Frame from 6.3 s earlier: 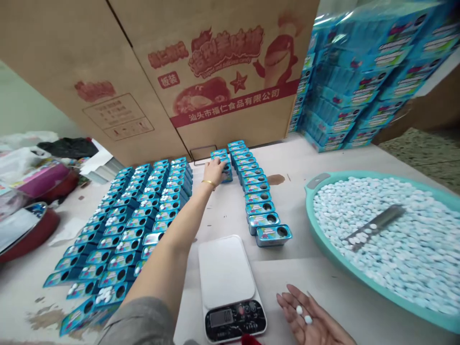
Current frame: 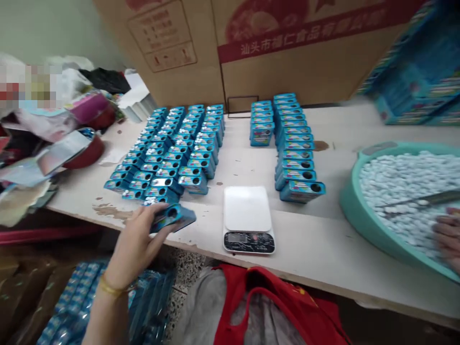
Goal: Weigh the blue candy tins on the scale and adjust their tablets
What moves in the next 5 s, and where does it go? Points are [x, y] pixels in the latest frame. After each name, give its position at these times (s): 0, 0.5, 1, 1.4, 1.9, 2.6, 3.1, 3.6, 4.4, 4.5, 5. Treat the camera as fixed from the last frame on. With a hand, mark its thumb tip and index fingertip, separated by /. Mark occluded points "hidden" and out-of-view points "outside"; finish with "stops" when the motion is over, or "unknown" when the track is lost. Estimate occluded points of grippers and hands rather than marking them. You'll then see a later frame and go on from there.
blue candy tin: [173, 218] [251, 196] [252, 197] [252, 197] [258, 198] [250, 196] [250, 195] [252, 196] [254, 195] [261, 201] [256, 196]
handful of white tablets: hidden hidden hidden hidden hidden [267, 214] [286, 220] [303, 238] [284, 229] [282, 223] [279, 214]
left hand: [175, 225]/[172, 207] [258, 205]/[259, 186] [213, 200]/[213, 193] [220, 205]/[219, 196] [254, 204]/[268, 198] [250, 208]/[264, 204] [253, 204]/[247, 188] [221, 195]/[219, 181] [247, 207]/[249, 188] [250, 206]/[260, 197] [247, 205]/[258, 201]

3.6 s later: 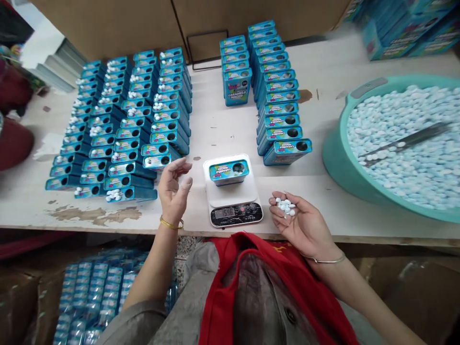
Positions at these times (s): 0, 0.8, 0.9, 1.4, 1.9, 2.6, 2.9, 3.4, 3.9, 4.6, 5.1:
blue candy tin: [229, 172] [231, 170] [240, 175] [234, 171] [228, 167] [232, 168] stops
handful of white tablets: [286, 206] [267, 201] [265, 195] [261, 187] [268, 189] [289, 220] [284, 216] [276, 199] [290, 202] [288, 203] [272, 200]
left hand: [191, 179]/[186, 160] [226, 185]/[224, 163] [229, 184]/[238, 172] [225, 184]/[237, 177] [226, 178]/[220, 165] [286, 219]/[287, 215] [280, 216]/[284, 213] [244, 165]/[246, 161] [205, 163]/[204, 158] [248, 179]/[253, 164] [252, 193]/[259, 184]
right hand: [284, 195]/[277, 193] [269, 189]/[261, 186] [267, 181]/[262, 178] [260, 174]/[258, 168] [271, 181]/[265, 174] [283, 206]/[277, 200] [279, 203]/[271, 194] [276, 189]/[272, 182] [291, 193]/[286, 185] [289, 193]/[283, 185] [273, 189]/[264, 181]

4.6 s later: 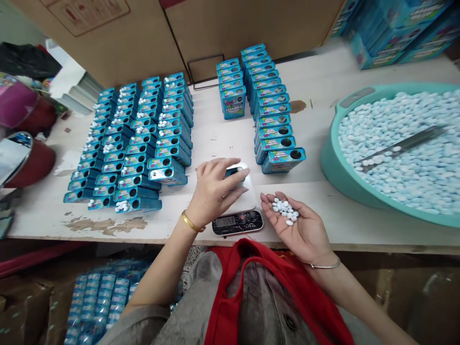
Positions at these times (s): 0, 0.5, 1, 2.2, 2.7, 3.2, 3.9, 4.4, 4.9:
blue candy tin: [234, 175] [234, 175] [234, 175] [228, 175] [228, 105] [231, 112] stops
blue candy tin: [137, 205] [137, 205] [137, 205] [137, 205] [137, 205] [127, 216] [222, 182] [232, 180] [232, 180]
handful of white tablets: [285, 211] [268, 209] [266, 211] [273, 206] [281, 204] [274, 218] [283, 220] [294, 213] [293, 213]
left hand: [244, 188]/[247, 175] [247, 202]/[254, 194] [252, 201]/[255, 201] [233, 183]/[230, 161] [233, 112]/[233, 99] [140, 217]/[129, 212] [227, 187]/[220, 187] [220, 176]/[214, 162] [189, 189]/[183, 173]
right hand: [286, 202]/[280, 194] [270, 198]/[260, 190] [264, 198]/[254, 189] [271, 193]/[258, 187] [280, 195]/[267, 185] [271, 212]/[259, 197] [280, 209]/[269, 198] [293, 204]/[282, 193] [292, 203]/[281, 193]

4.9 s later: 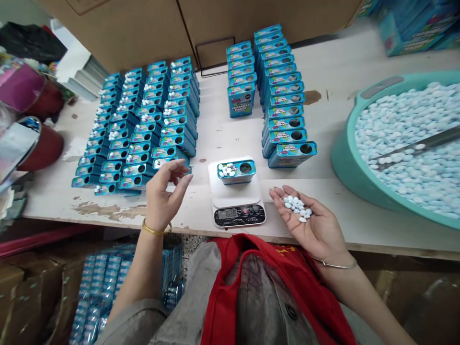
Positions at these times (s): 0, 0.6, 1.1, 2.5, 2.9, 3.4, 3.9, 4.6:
blue candy tin: [236, 172] [234, 170] [236, 169] [236, 172] [236, 172] [236, 172] [244, 178] [232, 175]
handful of white tablets: [298, 208] [241, 200] [231, 194] [275, 214] [261, 210] [286, 215] [267, 204] [265, 197]
left hand: [192, 178]/[186, 162] [228, 182]/[233, 169] [230, 182]/[229, 182] [222, 177]/[228, 177] [250, 201]/[256, 189] [206, 166]/[207, 159] [243, 186]/[248, 171] [236, 188]/[246, 181]
right hand: [297, 198]/[286, 187] [238, 188]/[227, 187] [229, 184]/[224, 178] [272, 203]/[261, 196] [259, 197]/[251, 193] [284, 204]/[274, 195] [267, 189]/[261, 183] [260, 182]/[256, 176]

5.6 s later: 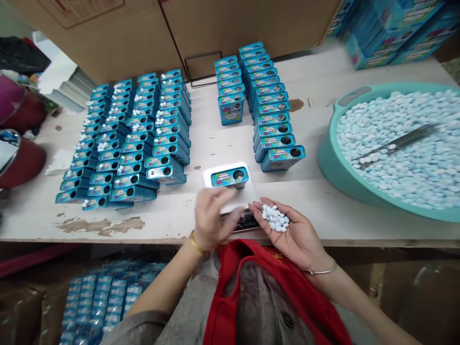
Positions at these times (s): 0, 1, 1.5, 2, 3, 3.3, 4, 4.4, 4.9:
blue candy tin: [230, 178] [230, 178] [230, 178] [230, 178] [229, 115] [233, 116] stops
blue candy tin: [165, 174] [165, 174] [165, 174] [165, 174] [165, 174] [165, 174] [213, 179] [231, 179] [228, 181]
handful of white tablets: [275, 218] [280, 226] [293, 219] [296, 220] [291, 214] [292, 218] [285, 228] [288, 225] [284, 223]
left hand: [246, 209]/[240, 189] [260, 199]/[266, 195] [210, 174]/[212, 170] [204, 177]/[206, 174] [227, 119]/[228, 107] [222, 133]/[217, 114] [217, 185]/[209, 184] [242, 185]/[235, 172] [192, 185]/[188, 176]
right hand: [275, 206]/[265, 198] [279, 215]/[274, 208] [291, 209]/[286, 202] [293, 209]/[286, 201] [285, 204]/[281, 196] [286, 210]/[282, 199] [282, 216]/[275, 208] [283, 214]/[277, 206] [280, 212]/[273, 205]

